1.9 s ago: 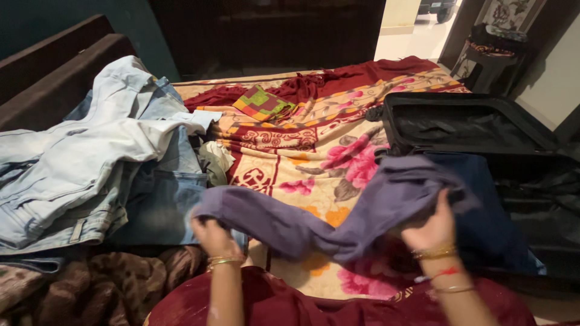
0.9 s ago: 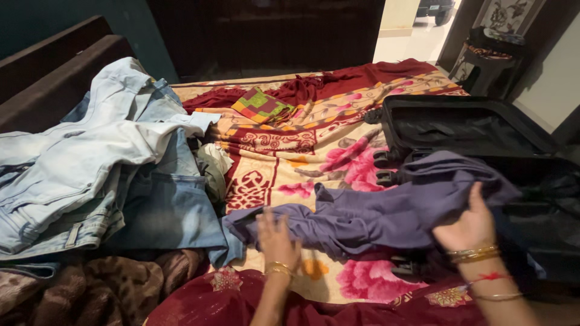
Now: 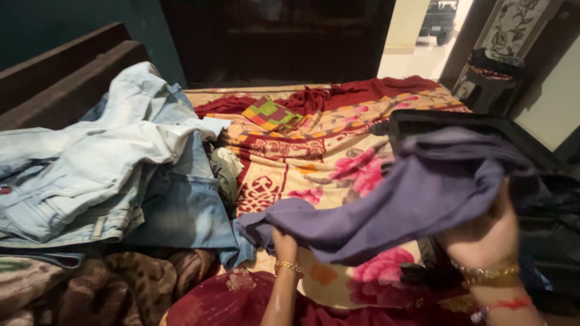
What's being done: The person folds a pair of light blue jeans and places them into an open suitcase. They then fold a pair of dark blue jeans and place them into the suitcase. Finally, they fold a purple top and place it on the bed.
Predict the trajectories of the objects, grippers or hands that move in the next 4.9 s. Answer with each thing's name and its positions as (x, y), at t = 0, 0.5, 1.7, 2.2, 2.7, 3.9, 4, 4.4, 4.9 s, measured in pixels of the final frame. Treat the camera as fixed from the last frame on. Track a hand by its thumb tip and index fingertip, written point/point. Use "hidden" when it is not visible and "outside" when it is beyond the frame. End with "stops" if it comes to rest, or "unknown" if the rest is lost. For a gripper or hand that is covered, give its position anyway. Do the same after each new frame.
purple top: (399, 208) (308, 214) (356, 233) (358, 252) (342, 262) (414, 237) (426, 239) (427, 248) (412, 230)
left hand: (292, 222)/(285, 213) (332, 253)/(347, 226) (333, 249)/(320, 206) (325, 246)/(326, 230) (336, 258)/(344, 246) (370, 303)/(358, 262) (365, 317)/(353, 271) (341, 304)/(336, 284) (295, 234)/(297, 223)
right hand: (496, 176)/(455, 159) (354, 238)/(362, 202) (393, 203)/(375, 196) (416, 218)/(405, 212) (369, 264)/(365, 231) (527, 165)/(512, 155) (544, 177)/(534, 168) (538, 240)/(547, 234) (540, 246)/(546, 235)

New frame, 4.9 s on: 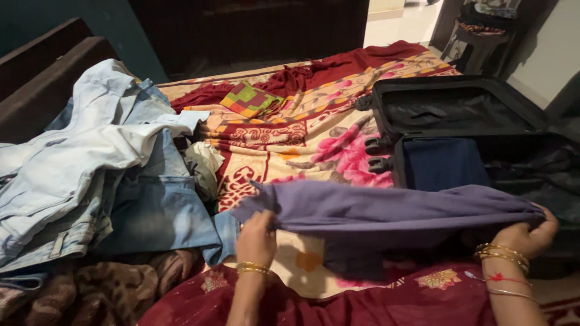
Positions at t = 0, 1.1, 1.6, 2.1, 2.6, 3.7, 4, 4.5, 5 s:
purple top: (394, 216) (395, 231) (402, 232) (380, 234) (339, 198) (310, 266) (309, 229) (353, 215) (381, 195)
left hand: (272, 233)/(273, 221) (241, 230)/(237, 235) (275, 256)/(245, 252) (274, 253)/(264, 252) (259, 231)/(218, 233) (305, 248)/(307, 238) (241, 193)/(256, 188) (334, 250)/(318, 220) (364, 243)/(349, 226)
right hand: (528, 219)/(534, 207) (529, 223)/(536, 210) (528, 226)/(537, 212) (473, 204)/(481, 198) (384, 151)/(377, 129) (283, 265)/(274, 256) (337, 208)/(322, 190) (380, 156)/(361, 135) (426, 113)/(408, 92)

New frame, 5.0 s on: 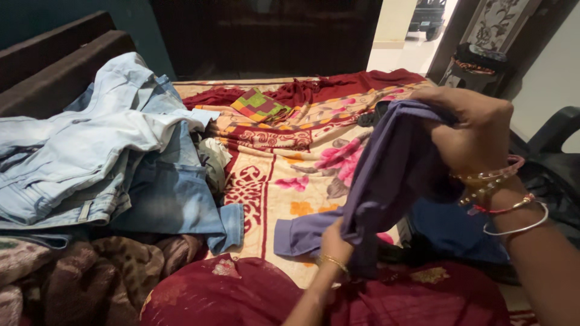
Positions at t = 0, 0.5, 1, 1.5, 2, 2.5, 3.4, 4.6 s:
purple top: (385, 181) (383, 201) (330, 167) (354, 207) (327, 217) (328, 221) stops
left hand: (364, 230)/(351, 215) (358, 218)/(368, 212) (304, 137)/(320, 138) (339, 212)/(347, 202) (309, 255)/(299, 246) (307, 237)/(302, 238) (300, 265)/(287, 253) (321, 246)/(319, 224)
right hand: (429, 108)/(418, 90) (390, 107)/(395, 80) (394, 155)/(382, 176) (385, 190)/(347, 187) (382, 224)/(365, 226) (347, 246)/(362, 236) (333, 267)/(329, 242) (325, 202)/(331, 188)

